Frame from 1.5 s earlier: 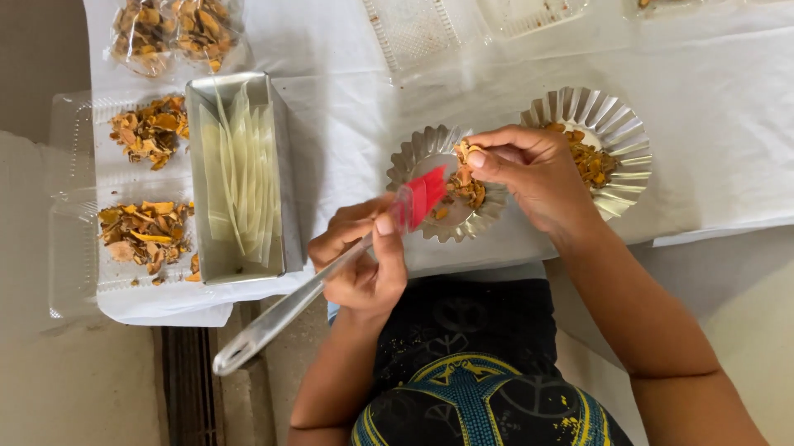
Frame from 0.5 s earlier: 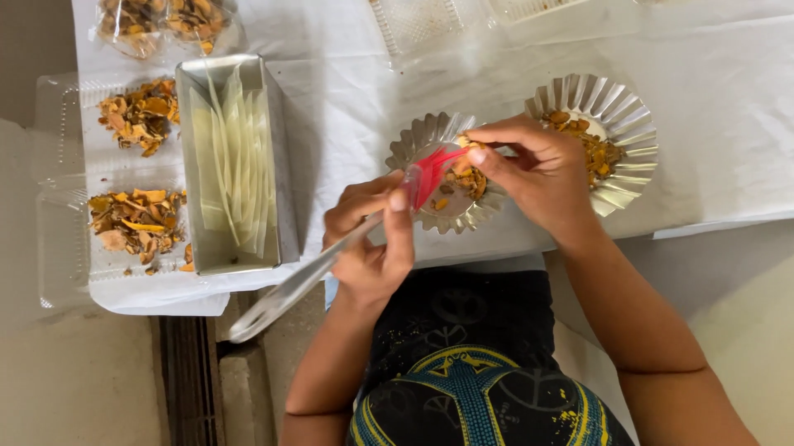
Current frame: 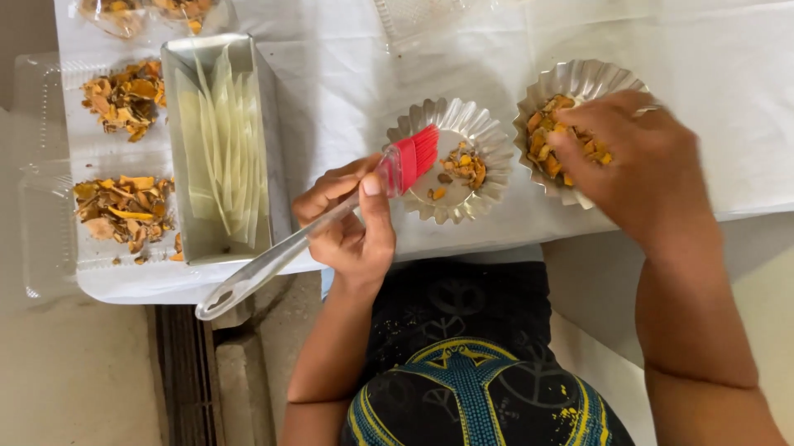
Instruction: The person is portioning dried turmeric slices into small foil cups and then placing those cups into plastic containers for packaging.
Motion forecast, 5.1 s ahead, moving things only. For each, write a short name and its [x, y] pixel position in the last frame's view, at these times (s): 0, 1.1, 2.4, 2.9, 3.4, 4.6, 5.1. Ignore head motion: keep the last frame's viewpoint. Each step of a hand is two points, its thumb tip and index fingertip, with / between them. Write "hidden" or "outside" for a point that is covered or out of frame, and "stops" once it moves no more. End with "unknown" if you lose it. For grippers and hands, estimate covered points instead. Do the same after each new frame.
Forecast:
red silicone brush with clear handle: [325, 221] [351, 195] [340, 236] [347, 208] [359, 206] [354, 240] [349, 259]
pinch of dried turmeric slices: [464, 166] [444, 171] [486, 139] hidden hidden hidden hidden
pinch of dried turmeric slices: hidden hidden [461, 183] [461, 183] [435, 178] [469, 138] [472, 142]
left hand: [374, 181]/[351, 177] [384, 156]/[362, 149] [396, 190]/[382, 193] [392, 178]/[380, 166] [393, 164]/[379, 158] [401, 201]/[382, 205] [406, 207]/[394, 210]
right hand: [560, 125]/[566, 120] [456, 202]/[446, 161] [501, 143]/[492, 123] [560, 132]/[563, 108] [456, 179]/[449, 166] [479, 148]/[474, 129] [481, 149]/[476, 129]

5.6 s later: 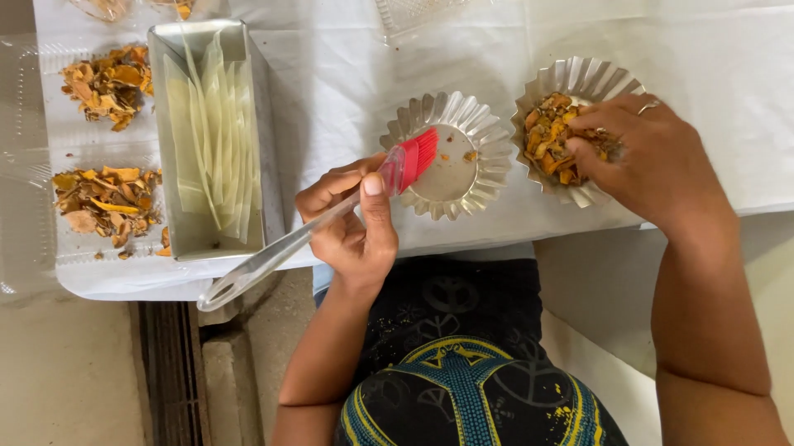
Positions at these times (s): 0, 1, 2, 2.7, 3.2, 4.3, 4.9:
red silicone brush with clear handle: [325, 218] [344, 200] [328, 197] [321, 202] [330, 250] [308, 208] [302, 212]
left hand: [375, 182]/[363, 172] [376, 160]/[353, 145] [363, 166]/[331, 151] [356, 173]/[311, 157] [383, 215]/[349, 200] [343, 178]/[312, 169] [335, 182]/[305, 172]
right hand: [576, 146]/[575, 125] [433, 187]/[426, 148] [438, 181]/[433, 159] [429, 178]/[428, 174] [467, 142]/[465, 126] [430, 176]/[438, 175] [423, 184]/[426, 177]

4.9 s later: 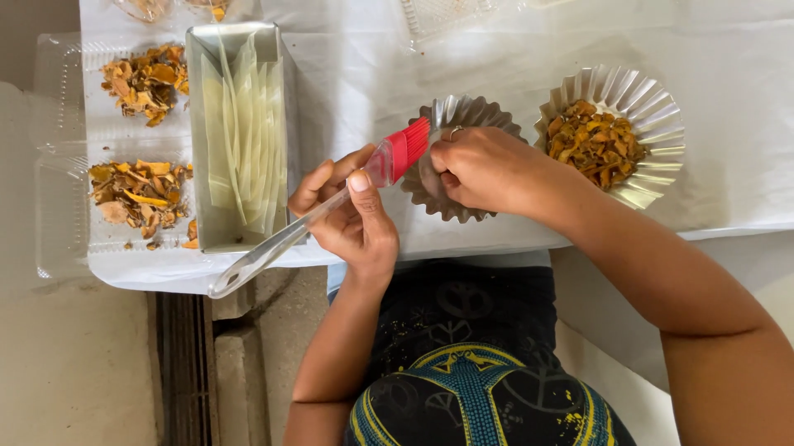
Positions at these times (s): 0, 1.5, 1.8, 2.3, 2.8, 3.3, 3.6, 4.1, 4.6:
red silicone brush with clear handle: [325, 208] [356, 205] [343, 207] [338, 235] [362, 233] [402, 237] [365, 226] outside outside
fluted metal cup: [462, 157] [462, 157] [462, 157] [462, 157] [462, 157] [441, 163] [417, 140] outside outside
left hand: [358, 180]/[329, 170] [396, 177]/[371, 164] [383, 174]/[360, 164] [380, 201]/[351, 191] [411, 199]/[393, 180] [440, 214]/[436, 179] [410, 210]/[393, 157] outside [276, 6]/outside
right hand: [441, 186]/[445, 179] [478, 176]/[486, 171] [451, 177]/[465, 177] [471, 144]/[478, 137] [558, 142]/[563, 139] [498, 215]/[488, 196] [469, 196]/[459, 181] outside [358, 12]/outside

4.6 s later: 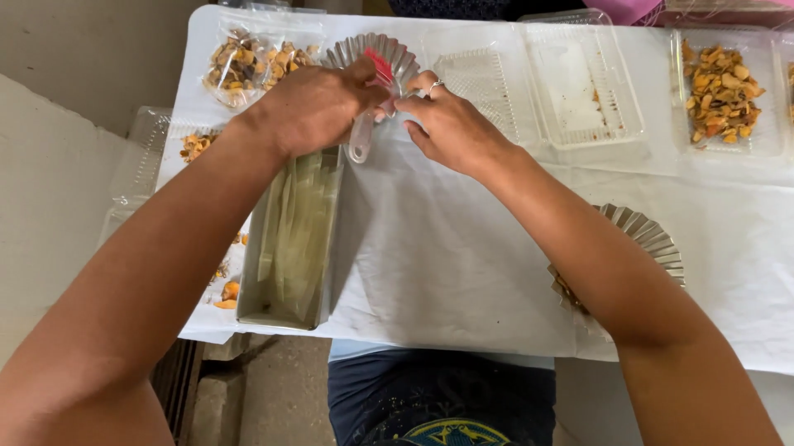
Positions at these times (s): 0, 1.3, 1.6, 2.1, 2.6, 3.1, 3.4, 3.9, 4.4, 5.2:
red silicone brush with clear handle: [368, 107] [463, 128] stops
fluted metal cup: [370, 72] [371, 103] stops
fluted metal cup with turmeric slices: [617, 266] [617, 266] [617, 266] [617, 266] [617, 266] [617, 266] [617, 266] [617, 266] [625, 268] [471, 257]
small clear plastic bag: hidden hidden [294, 219] [477, 373] [565, 297] [586, 307] [563, 297] [598, 302] [793, 293] [559, 256]
left hand: [343, 112]/[374, 104] [277, 158]/[259, 151] [275, 214]/[267, 232] [450, 318]/[449, 316] [550, 311]/[538, 321] [570, 316]/[562, 319] [534, 298]/[534, 280] [575, 302]/[595, 271] [601, 322]/[607, 270] [460, 295]/[460, 246]
right hand: [409, 124]/[398, 111] [632, 256]/[628, 231] [632, 283]/[634, 256] [485, 384]/[529, 319] [499, 313]/[592, 248] [515, 300]/[596, 267] [501, 305]/[571, 258] [552, 287]/[616, 268] [698, 301]/outside [533, 289]/[545, 218]

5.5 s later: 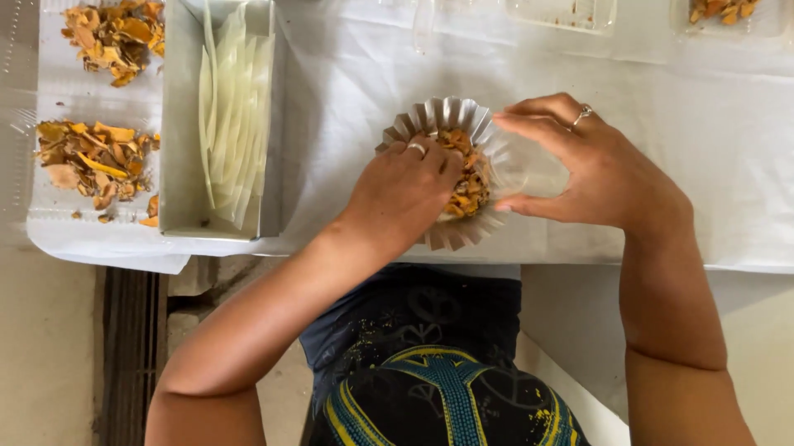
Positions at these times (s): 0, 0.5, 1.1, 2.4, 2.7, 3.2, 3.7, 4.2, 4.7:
small clear plastic bag: [524, 161] [508, 162] [489, 158] [557, 150] [545, 152] [542, 153] [522, 149] [504, 153] [508, 156]
handful of dried turmeric slices: [452, 161] [447, 157] [452, 160] [565, 154] [556, 163] [564, 165] [544, 164] [518, 166] [527, 166]
handful of dried turmeric slices: hidden hidden hidden hidden hidden [494, 163] [465, 150] [471, 158] [486, 153]
left hand: [436, 170]/[449, 156] [431, 183]/[440, 159] [456, 180]/[454, 151] [471, 203]/[473, 157] [480, 173]/[476, 145] [470, 170]/[475, 160] [456, 159]/[452, 145] [452, 158]/[470, 147] [457, 159]/[473, 153]
right hand: [505, 206]/[499, 116] [489, 203]/[485, 112] [460, 193]/[469, 118] [517, 189]/[575, 98] [511, 186]/[564, 107] [506, 187]/[550, 113] [485, 186]/[514, 107] [467, 184]/[488, 108] [472, 192]/[497, 108]

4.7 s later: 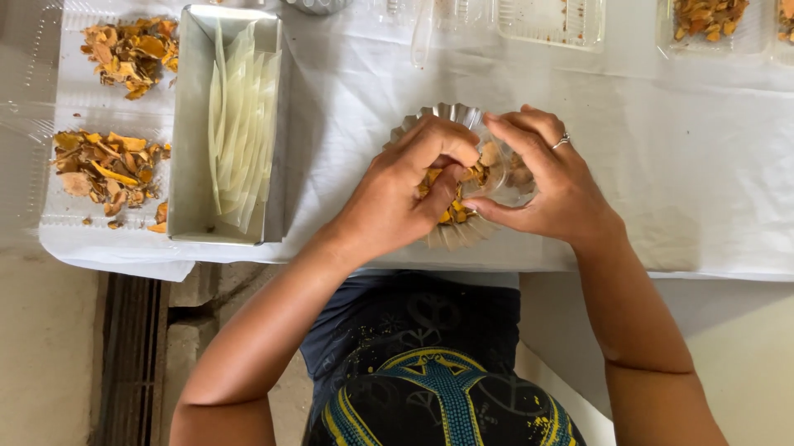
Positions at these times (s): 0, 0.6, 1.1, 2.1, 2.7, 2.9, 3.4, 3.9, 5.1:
small clear plastic bag: [502, 167] [496, 161] [538, 134] [595, 158] [547, 161] [552, 159] [551, 159] [541, 153] [505, 148]
handful of dried turmeric slices: [480, 164] [477, 159] [523, 130] [580, 150] [547, 165] [553, 165] [550, 165] [555, 160] [526, 160]
handful of dried turmeric slices: hidden hidden hidden hidden hidden hidden [488, 172] [467, 143] [483, 124]
left hand: [452, 170]/[467, 163] [451, 156]/[454, 126] [523, 247]/[525, 238] [462, 165]/[474, 134] [429, 179]/[449, 156] [474, 203]/[467, 144] [459, 168]/[465, 158] [466, 156]/[464, 157] [474, 131]/[484, 129]
right hand: [469, 202]/[490, 121] [464, 200]/[485, 116] [498, 165]/[545, 80] [545, 198]/[620, 103] [508, 196]/[559, 117] [514, 194]/[563, 115] [511, 196]/[558, 115] [504, 187]/[539, 114] [472, 184]/[512, 102]

